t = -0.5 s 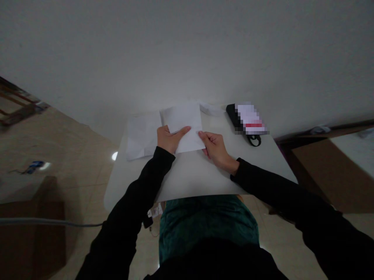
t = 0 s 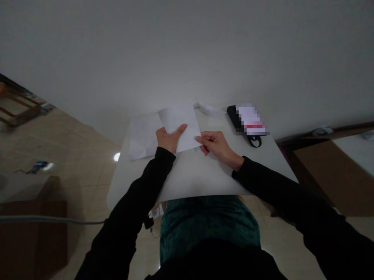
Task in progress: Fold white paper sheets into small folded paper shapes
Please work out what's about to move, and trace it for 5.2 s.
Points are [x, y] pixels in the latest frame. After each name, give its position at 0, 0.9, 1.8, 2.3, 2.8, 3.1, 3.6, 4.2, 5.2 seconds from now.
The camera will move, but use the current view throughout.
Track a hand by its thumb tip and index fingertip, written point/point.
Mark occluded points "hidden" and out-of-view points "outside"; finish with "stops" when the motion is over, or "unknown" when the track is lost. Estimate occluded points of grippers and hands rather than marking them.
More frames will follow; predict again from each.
white folded paper sheet: [181, 128] [195, 140] [191, 126] [201, 140] [203, 142] [205, 143] [207, 142] [206, 142] [204, 141]
left hand: [186, 125]/[180, 128] [201, 143]/[196, 139] [190, 138]/[188, 132] [196, 139]/[192, 140] [198, 136]/[194, 138] [201, 136]/[194, 138] [201, 135]/[194, 133] [200, 134]/[194, 132] [196, 132]/[193, 127]
right hand: [195, 138]/[199, 145] [212, 117]/[212, 123] [205, 132]/[203, 135] [204, 128]/[204, 133] [203, 130]/[204, 134] [204, 130]/[206, 135] [205, 128]/[207, 135] [203, 129]/[205, 132] [209, 123]/[207, 125]

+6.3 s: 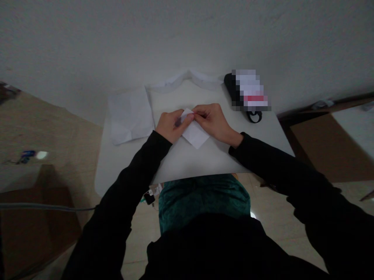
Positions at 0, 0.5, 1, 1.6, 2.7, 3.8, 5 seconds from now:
white folded paper sheet: [194, 129] [188, 123] [185, 118] [184, 116] [191, 113] [196, 111] [195, 114]
left hand: [193, 115]/[186, 124] [185, 106]/[178, 121] [188, 112]/[183, 116] [180, 105]/[179, 118] [177, 107]/[185, 107] [178, 118]/[185, 107] [187, 115]/[189, 107]
right hand: [185, 113]/[192, 122] [185, 113]/[194, 128] [188, 110]/[193, 121] [190, 113]/[196, 119] [199, 95]/[200, 105] [203, 90]/[201, 97] [200, 91]/[198, 98]

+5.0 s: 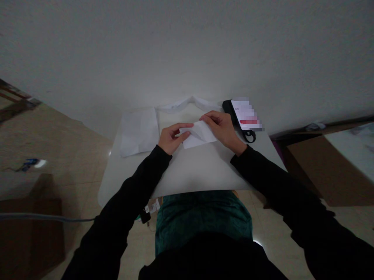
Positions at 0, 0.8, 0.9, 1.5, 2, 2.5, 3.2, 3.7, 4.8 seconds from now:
white folded paper sheet: [198, 133] [182, 172] [181, 172] [181, 171] [180, 171] [179, 170] [179, 171] [180, 171] [182, 169]
left hand: [191, 133]/[192, 127] [172, 172]/[171, 170] [172, 172]/[161, 161] [178, 191]/[179, 189] [177, 184]/[176, 183] [175, 190]/[179, 186] [175, 196]/[179, 185] [178, 193]/[183, 181] [183, 193]/[191, 181]
right hand: [202, 115]/[201, 120] [195, 203]/[190, 182] [195, 196]/[191, 183] [193, 194]/[189, 187] [188, 178]/[192, 184] [190, 175]/[196, 181] [190, 175]/[197, 182] [190, 174]/[197, 182] [190, 165]/[199, 172]

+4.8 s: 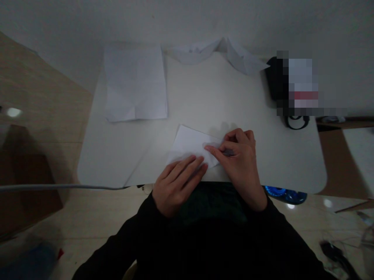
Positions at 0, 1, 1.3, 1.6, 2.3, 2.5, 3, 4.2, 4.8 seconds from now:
white folded paper sheet: [195, 149] [201, 152] [201, 154] [201, 153] [202, 152] [201, 151] [199, 152] [199, 154] [201, 151]
left hand: [196, 181]/[208, 167] [195, 176]/[203, 170] [196, 178]/[204, 171] [191, 177]/[206, 169] [189, 173]/[205, 161] [187, 173]/[204, 161] [188, 175]/[208, 162] [194, 179]/[209, 167] [205, 173]/[203, 175]
right hand: [206, 146]/[217, 156] [215, 166]/[212, 163] [226, 158]/[224, 155] [227, 155]/[225, 154] [204, 182]/[205, 180] [213, 170]/[216, 177] [227, 154]/[223, 147] [213, 155]/[213, 140] [210, 143]/[214, 150]

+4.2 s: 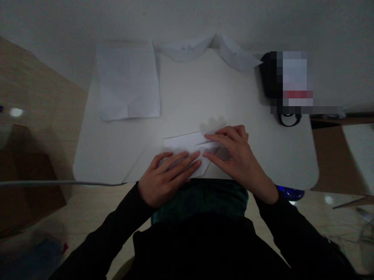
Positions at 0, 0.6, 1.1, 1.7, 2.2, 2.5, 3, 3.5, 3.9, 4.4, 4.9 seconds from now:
white folded paper sheet: [192, 152] [194, 149] [194, 148] [194, 148] [194, 148] [195, 148] [191, 150] [195, 148] [197, 148] stops
left hand: [187, 176]/[201, 164] [197, 170]/[195, 173] [195, 167]/[195, 167] [193, 175]/[201, 172] [191, 173]/[201, 168] [189, 170]/[199, 165] [179, 179]/[195, 174] [194, 158]/[188, 157] [197, 154]/[188, 151] [197, 148]/[189, 146] [201, 146]/[190, 146]
right hand: [205, 153]/[205, 138] [202, 141]/[207, 148] [202, 142]/[205, 147] [203, 156]/[204, 157] [225, 148]/[223, 148] [202, 178]/[200, 172] [206, 167]/[202, 167] [206, 170]/[201, 167] [209, 177]/[198, 169] [210, 181]/[196, 173] [208, 182]/[195, 173]

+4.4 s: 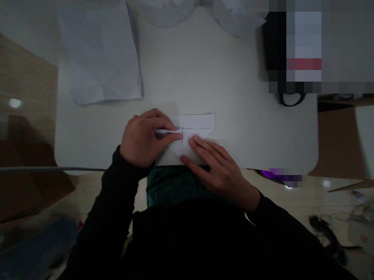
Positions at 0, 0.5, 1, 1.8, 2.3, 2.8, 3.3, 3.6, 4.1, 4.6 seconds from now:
left hand: [183, 134]/[175, 132] [186, 132]/[176, 132] [185, 133]/[177, 132] [183, 131]/[176, 131] [183, 132]/[174, 131] [184, 132]/[175, 131] [184, 134]/[174, 132] [182, 133]/[176, 127] [183, 127]/[177, 127] [178, 170]/[187, 164]
right hand: [198, 168]/[181, 160] [196, 169]/[181, 161] [196, 172]/[183, 164] [191, 173]/[179, 161] [191, 173]/[179, 157] [192, 171]/[179, 157] [191, 172]/[179, 157] [192, 171]/[179, 157] [193, 166]/[179, 151] [194, 167]/[179, 152]

